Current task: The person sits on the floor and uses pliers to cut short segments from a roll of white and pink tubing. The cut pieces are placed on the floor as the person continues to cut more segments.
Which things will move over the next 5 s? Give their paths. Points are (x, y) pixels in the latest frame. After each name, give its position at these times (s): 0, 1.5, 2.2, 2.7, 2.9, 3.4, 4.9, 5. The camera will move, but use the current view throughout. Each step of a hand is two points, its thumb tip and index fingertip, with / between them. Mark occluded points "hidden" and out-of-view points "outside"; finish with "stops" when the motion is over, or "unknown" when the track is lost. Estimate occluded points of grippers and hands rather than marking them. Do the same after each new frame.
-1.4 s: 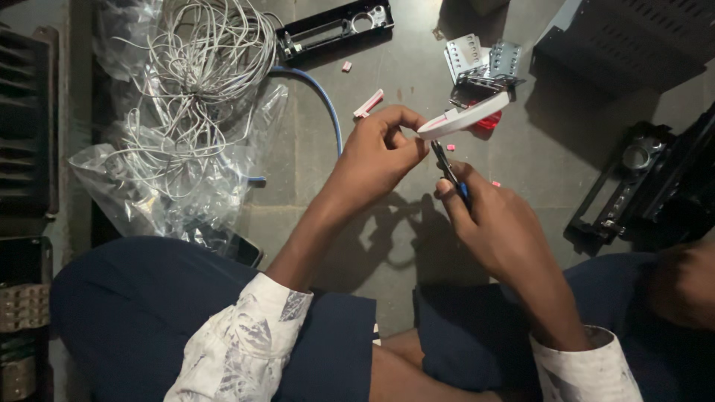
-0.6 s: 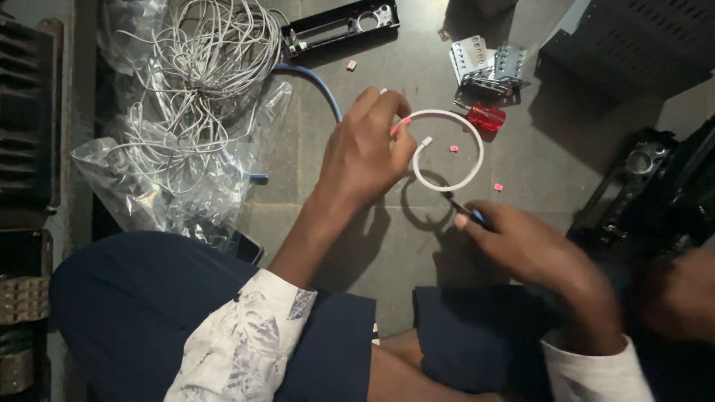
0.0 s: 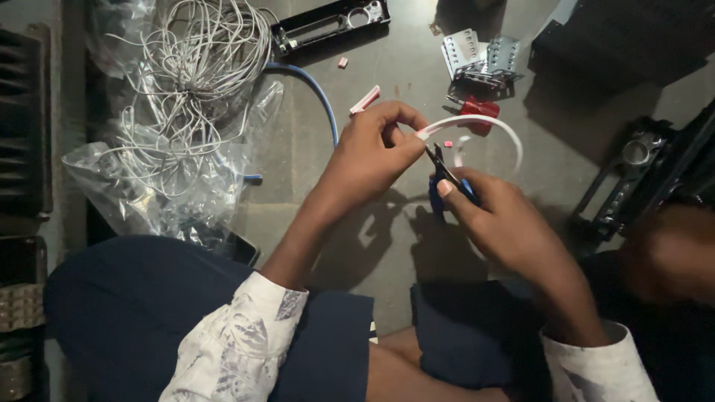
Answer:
white and pink tubing coil: (478, 140) (510, 165) (496, 164) (460, 154) (461, 158) (450, 163) (436, 146) (437, 143)
blue-handled cutting pliers: (448, 181) (453, 182) (447, 184) (438, 184) (434, 186) (424, 188) (428, 178) (424, 178)
left hand: (417, 143)/(418, 135) (429, 162)/(443, 149) (419, 160)/(435, 146) (411, 158)/(419, 153) (400, 162)/(396, 165) (411, 163)/(410, 163) (409, 151)/(410, 151) (407, 153)/(405, 155)
right hand: (441, 188)/(448, 181) (446, 206)/(450, 167) (427, 191)/(434, 165) (422, 186)/(433, 179) (428, 193)/(433, 184) (420, 201)/(422, 199) (414, 186)/(420, 184) (413, 189)/(417, 181)

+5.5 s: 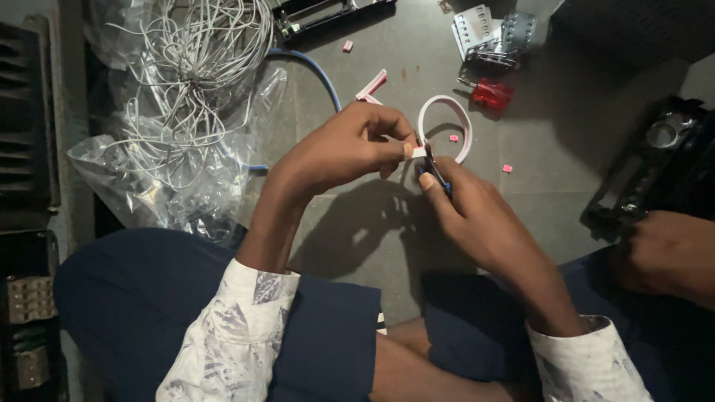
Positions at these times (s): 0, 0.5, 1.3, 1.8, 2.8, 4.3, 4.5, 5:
white and pink tubing coil: (446, 128) (442, 126) (428, 128) (469, 148) (452, 142) (459, 173) (454, 173) (432, 174)
blue-handled cutting pliers: (435, 174) (460, 153) (442, 216) stops
left hand: (415, 153)/(414, 159) (415, 144)/(414, 143) (359, 119)/(354, 116) (374, 84)/(373, 70) (415, 94)/(417, 93) (450, 143)/(443, 134) (446, 141)/(441, 132) (424, 126)/(419, 125)
right hand: (422, 178)/(429, 172) (449, 165)/(460, 168) (447, 172)/(449, 150) (471, 193)/(479, 172) (478, 151)/(482, 145) (470, 153)/(473, 151) (474, 155)/(475, 154) (498, 144)/(512, 101)

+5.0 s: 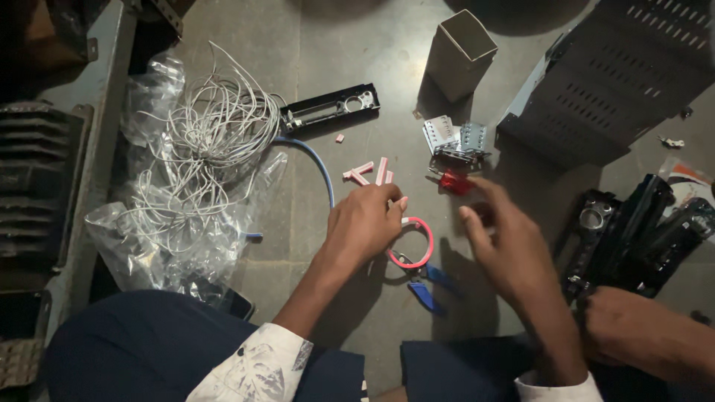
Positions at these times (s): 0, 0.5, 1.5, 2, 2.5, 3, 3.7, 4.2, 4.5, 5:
white and pink tubing coil: (410, 242) (410, 243) (395, 263) (399, 248) (394, 244) (393, 240) (382, 231) (368, 233) (417, 186) (363, 211)
blue-handled cutting pliers: (422, 280) (422, 280) (422, 280) (422, 280) (422, 280) (422, 280) (408, 272) (470, 214) (458, 192) (457, 195)
left hand: (402, 201)/(398, 200) (403, 207)/(396, 207) (426, 211)/(412, 208) (418, 208)/(410, 208) (421, 196)/(417, 208) (423, 197)/(415, 202) (406, 174)/(408, 177) (409, 174)/(402, 188) (408, 178)/(401, 187) (408, 181)/(401, 190)
right hand: (463, 217)/(472, 184) (516, 208)/(518, 230) (431, 216)/(436, 206) (435, 210)/(436, 208) (452, 201)/(443, 200) (456, 201)/(443, 202) (410, 290)/(415, 264) (451, 215)/(455, 184) (456, 222)/(442, 178) (464, 218)/(438, 180)

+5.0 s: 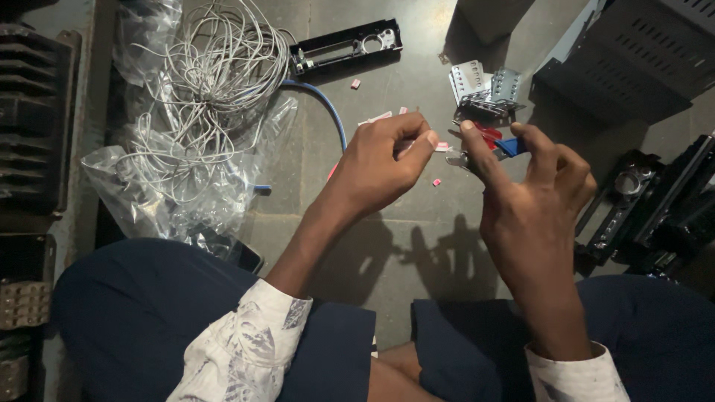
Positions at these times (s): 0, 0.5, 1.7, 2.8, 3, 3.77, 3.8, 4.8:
white and pink tubing coil: (380, 168) (374, 172) (396, 164) (388, 213) (379, 147) (407, 157) (405, 152) (375, 110)
blue-handled cutting pliers: (488, 153) (482, 157) (451, 205) (522, 180) (513, 174) (504, 184) (500, 185) (439, 200)
left hand: (432, 135)/(422, 146) (429, 139)/(422, 148) (419, 177)/(418, 168) (426, 143)/(440, 158) (454, 150)/(450, 176) (462, 158)/(462, 171) (459, 155)/(464, 168) (426, 132)/(433, 154)
right hand: (489, 179)/(465, 136) (477, 180)/(457, 140) (433, 218)/(425, 208) (507, 154)/(495, 160) (478, 170)/(475, 154) (482, 163)/(470, 169) (480, 164)/(468, 169) (439, 201)/(414, 194)

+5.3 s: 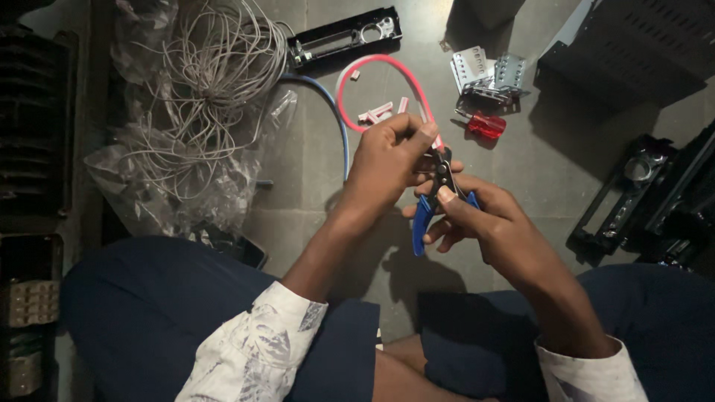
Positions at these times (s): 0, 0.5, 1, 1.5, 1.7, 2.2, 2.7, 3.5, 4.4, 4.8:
white and pink tubing coil: (381, 92) (393, 82) (408, 79) (423, 94) (410, 94) (396, 108) (405, 112) (406, 115) (424, 118) (410, 98)
left hand: (432, 123)/(435, 144) (433, 130)/(426, 152) (430, 136)/(419, 159) (437, 135)/(432, 141) (438, 130)/(438, 134) (433, 123)/(441, 137) (441, 126)/(445, 140) (443, 128)/(450, 143) (451, 130)/(450, 137) (441, 122)/(454, 131)
right hand: (443, 191)/(415, 190) (442, 197)/(415, 197) (444, 196)/(411, 200) (441, 191)/(416, 198) (437, 192)/(422, 192) (427, 191)/(429, 206) (436, 198)/(428, 213) (432, 198)/(425, 218) (432, 188)/(430, 214) (430, 188)/(440, 223)

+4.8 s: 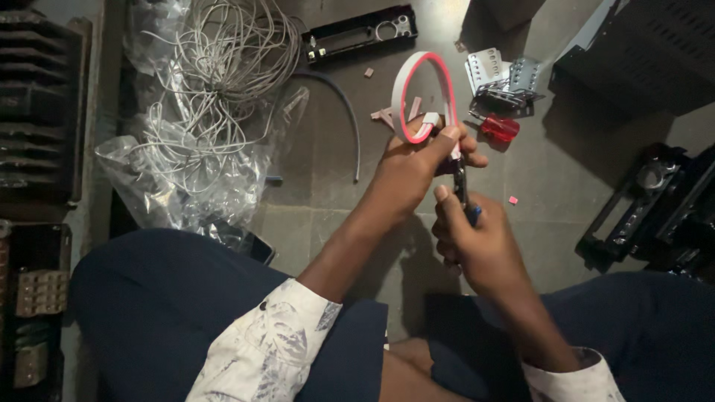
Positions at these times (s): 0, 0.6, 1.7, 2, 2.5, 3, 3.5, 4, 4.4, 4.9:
white and pink tubing coil: (425, 98) (410, 91) (401, 90) (412, 97) (382, 126) (383, 137) (421, 164) (447, 173) (440, 168) (445, 158)
blue-handled cutting pliers: (464, 195) (442, 192) (508, 171) (519, 166) (484, 179) (487, 176) (501, 174) (498, 170) (522, 174) (494, 193)
left hand: (455, 123)/(468, 133) (427, 113)/(439, 122) (439, 100)/(452, 106) (454, 116)/(465, 125) (430, 140)/(436, 148) (432, 151)/(427, 168) (456, 170)/(453, 165) (454, 167)/(450, 167) (451, 187)/(459, 162) (448, 168)/(440, 154)
right hand: (441, 190)/(449, 225) (435, 195)/(439, 212) (487, 166)/(479, 166) (470, 164)/(470, 154) (440, 183)/(440, 174) (451, 174)/(450, 172) (466, 170)/(465, 173) (461, 170)/(464, 177) (476, 180)/(477, 174) (473, 199)/(480, 204)

